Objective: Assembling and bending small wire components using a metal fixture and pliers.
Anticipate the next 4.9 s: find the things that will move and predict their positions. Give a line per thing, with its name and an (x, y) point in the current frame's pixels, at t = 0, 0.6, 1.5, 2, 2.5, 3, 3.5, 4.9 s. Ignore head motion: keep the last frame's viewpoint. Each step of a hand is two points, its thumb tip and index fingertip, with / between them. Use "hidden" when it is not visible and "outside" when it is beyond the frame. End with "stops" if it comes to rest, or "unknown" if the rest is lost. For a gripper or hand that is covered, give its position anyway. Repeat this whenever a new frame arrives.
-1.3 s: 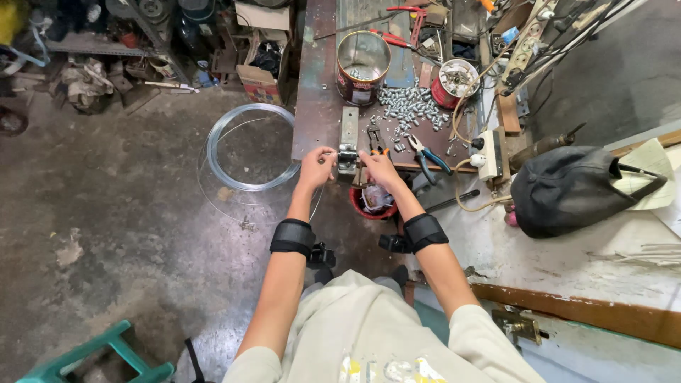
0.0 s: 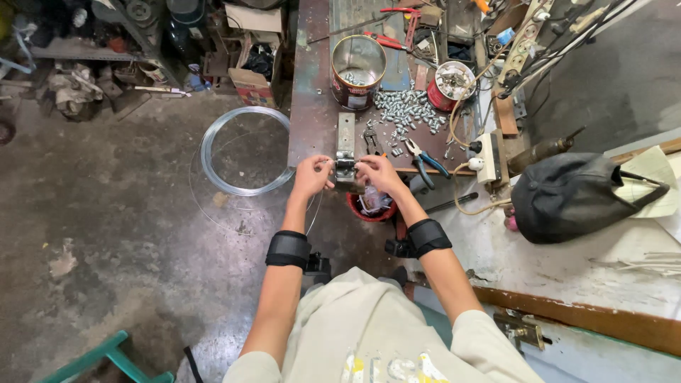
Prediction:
right hand: (358, 165)/(356, 162) (359, 165)/(356, 162) (358, 162)/(358, 160) (360, 161)/(357, 163) (358, 166)/(359, 160) (358, 166)/(359, 157) (360, 162)/(357, 162) (378, 147)/(368, 153)

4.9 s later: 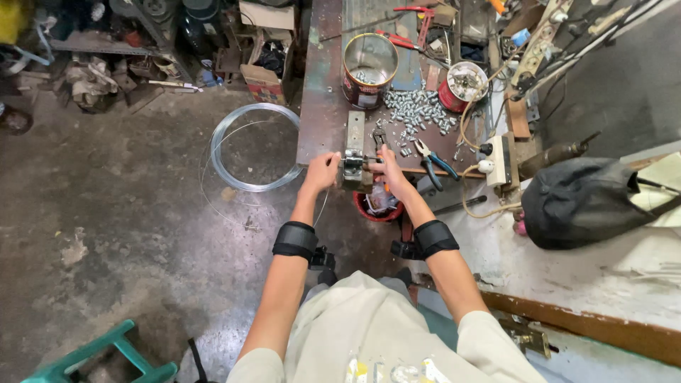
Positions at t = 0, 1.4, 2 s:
thin metal wire strand: (342, 159) (285, 176) (307, 150)
left hand: (339, 153)/(338, 165) (275, 180)/(278, 180) (296, 149)/(299, 143)
right hand: (386, 146)/(376, 152) (407, 133)/(388, 140) (399, 165)/(384, 174)

